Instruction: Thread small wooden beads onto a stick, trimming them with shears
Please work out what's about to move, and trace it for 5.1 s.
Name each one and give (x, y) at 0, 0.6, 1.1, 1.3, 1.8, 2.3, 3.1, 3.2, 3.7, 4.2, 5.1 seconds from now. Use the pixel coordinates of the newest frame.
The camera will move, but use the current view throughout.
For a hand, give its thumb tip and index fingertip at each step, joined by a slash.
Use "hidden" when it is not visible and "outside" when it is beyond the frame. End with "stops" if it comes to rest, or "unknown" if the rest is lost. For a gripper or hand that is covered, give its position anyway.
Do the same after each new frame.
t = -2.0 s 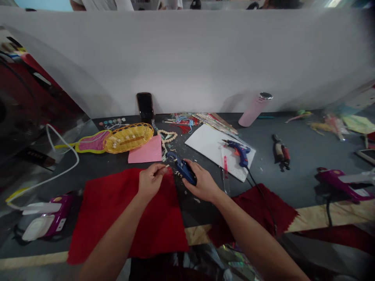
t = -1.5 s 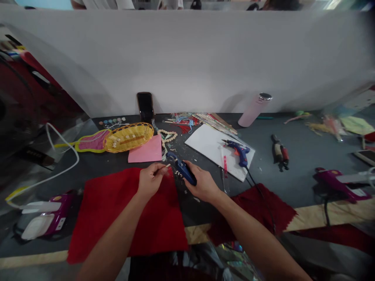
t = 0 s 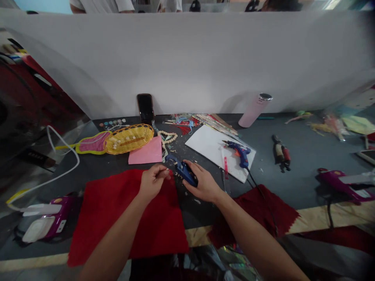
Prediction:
blue-handled shears: (184, 170) (184, 173) (184, 171) (184, 170) (184, 170) (183, 170) (183, 171) (182, 169) (187, 162) (189, 160) (195, 153)
left hand: (167, 170)/(168, 174) (164, 169)/(166, 175) (166, 170)/(167, 176) (166, 170)/(168, 174) (165, 170)/(167, 173) (165, 170)/(166, 173) (165, 169)/(168, 175) (165, 168)/(168, 171) (166, 168)/(167, 172) (167, 171)/(167, 165) (180, 173)/(184, 174)
right hand: (186, 182)/(184, 161) (187, 184)/(182, 163) (187, 182)/(184, 161) (186, 181)/(183, 162) (187, 181)/(183, 163) (187, 181)/(183, 163) (188, 181)/(183, 163) (187, 181)/(183, 163) (190, 172)/(191, 155) (191, 172)/(194, 154) (196, 166)/(201, 149)

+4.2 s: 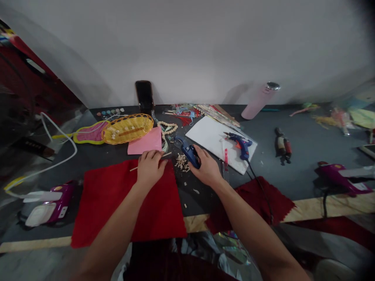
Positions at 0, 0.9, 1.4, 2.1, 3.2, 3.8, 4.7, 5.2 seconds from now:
blue-handled shears: (189, 151) (196, 145) (191, 149) (186, 117) (188, 122) stops
clear ruler with pink label: (226, 162) (226, 162) (226, 162) (226, 162) (226, 162) (199, 170) hidden hidden
left hand: (166, 162)/(166, 156) (179, 164)/(184, 165) (162, 158)/(164, 154) (164, 158)/(167, 156) (164, 159)/(167, 156) (171, 164)/(177, 155) (130, 107)/(132, 111) (180, 156)/(183, 146)
right hand: (191, 163)/(194, 145) (196, 157)/(201, 140) (189, 162)/(196, 143) (186, 126)/(193, 116) (245, 153)/(242, 151) (201, 172)/(195, 170) (198, 154)/(191, 151) (201, 150)/(195, 147)

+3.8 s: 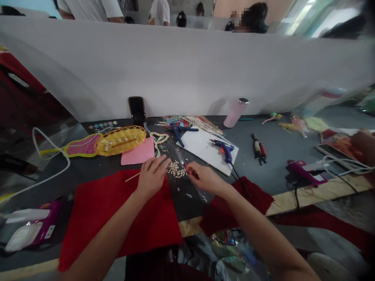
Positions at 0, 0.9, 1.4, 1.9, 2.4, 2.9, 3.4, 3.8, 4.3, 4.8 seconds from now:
left hand: (164, 171)/(170, 162) (124, 120)/(126, 123) (172, 163)/(174, 154) (180, 186)/(180, 171) (173, 170)/(175, 165) (186, 162)/(186, 164) (171, 166)/(170, 165) (173, 169)/(173, 170) stops
right hand: (192, 175)/(186, 174) (188, 159)/(182, 158) (191, 156)/(186, 154) (191, 157)/(186, 154) (190, 161)/(186, 160) (192, 159)/(187, 158) (185, 162)/(181, 160) (178, 168)/(174, 169) (177, 169)/(176, 173) (177, 170)/(176, 173)

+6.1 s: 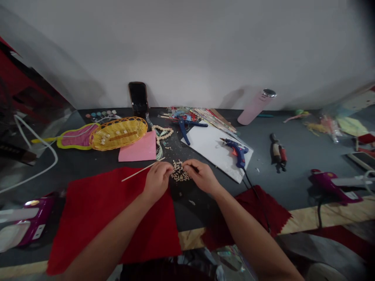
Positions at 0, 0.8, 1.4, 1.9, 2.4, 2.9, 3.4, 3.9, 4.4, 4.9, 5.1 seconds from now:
left hand: (172, 169)/(173, 171) (167, 166)/(170, 165) (167, 166)/(169, 164) (169, 166)/(171, 164) (174, 170)/(177, 166) (175, 172)/(176, 171) (174, 172)/(176, 172) (173, 171)/(174, 170) (176, 174)/(178, 173) (173, 172)/(175, 170) (174, 172)/(175, 170)
right hand: (188, 166)/(183, 166) (184, 171)/(174, 168) (189, 167)/(183, 166) (175, 171)/(175, 169) (181, 167)/(180, 168) (182, 169)/(179, 169) (180, 171)/(179, 175) (192, 162)/(190, 164) (180, 173)/(178, 177) (181, 172)/(176, 170) (181, 172)/(175, 172)

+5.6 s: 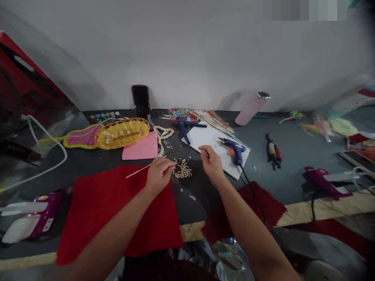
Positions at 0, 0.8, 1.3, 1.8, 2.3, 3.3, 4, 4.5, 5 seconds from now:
blue hot glue gun: (235, 149) (235, 149) (243, 144) (225, 149) (201, 158) (196, 159) (218, 147) (229, 147) (230, 145)
small wooden bead piece: (176, 164) (173, 162) (172, 163) (172, 159) (174, 156) (172, 156) (172, 156) (180, 164) (175, 158)
left hand: (173, 167)/(176, 165) (171, 166)/(173, 163) (170, 166)/(172, 164) (171, 163)/(171, 158) (173, 159)/(172, 156) (172, 159)/(172, 155) (172, 158)/(171, 155) (180, 168)/(183, 167) (173, 163)/(176, 158)
right hand: (203, 151)/(199, 149) (236, 156)/(240, 157) (240, 152)/(242, 155) (224, 154)/(218, 148) (204, 163)/(196, 165) (200, 165)/(194, 171) (220, 151)/(216, 151) (234, 146)/(238, 152) (186, 164)/(177, 161)

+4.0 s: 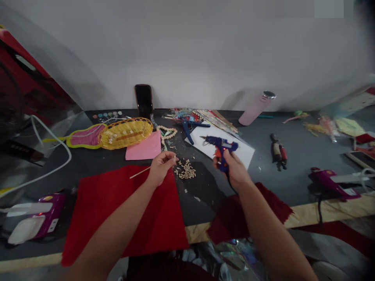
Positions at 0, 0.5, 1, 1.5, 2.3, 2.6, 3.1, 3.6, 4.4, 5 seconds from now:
thin wooden stick: (149, 168) (149, 168) (149, 168) (149, 167) (160, 167) (166, 174) (167, 180) (166, 186) (167, 183) (167, 182)
blue hot glue gun: (223, 147) (233, 147) stops
small wooden bead piece: (176, 156) (184, 164) (179, 158) hidden hidden hidden hidden hidden hidden hidden
left hand: (176, 158)/(174, 155) (184, 169)/(186, 167) (177, 163)/(180, 159) (167, 158)/(170, 155) (182, 166)/(185, 164) (178, 156)/(179, 157) (180, 163)/(181, 157) (185, 168)/(186, 167) (183, 165)/(181, 171) (183, 164)/(182, 170)
right hand: (225, 151)/(220, 151) (238, 146)/(243, 152) (189, 164)/(181, 161) (189, 167)/(179, 162) (189, 164)/(186, 165) (201, 159)/(197, 157) (197, 169)/(196, 170) (189, 167)/(185, 168) (189, 168)/(183, 167) (190, 167)/(185, 163)

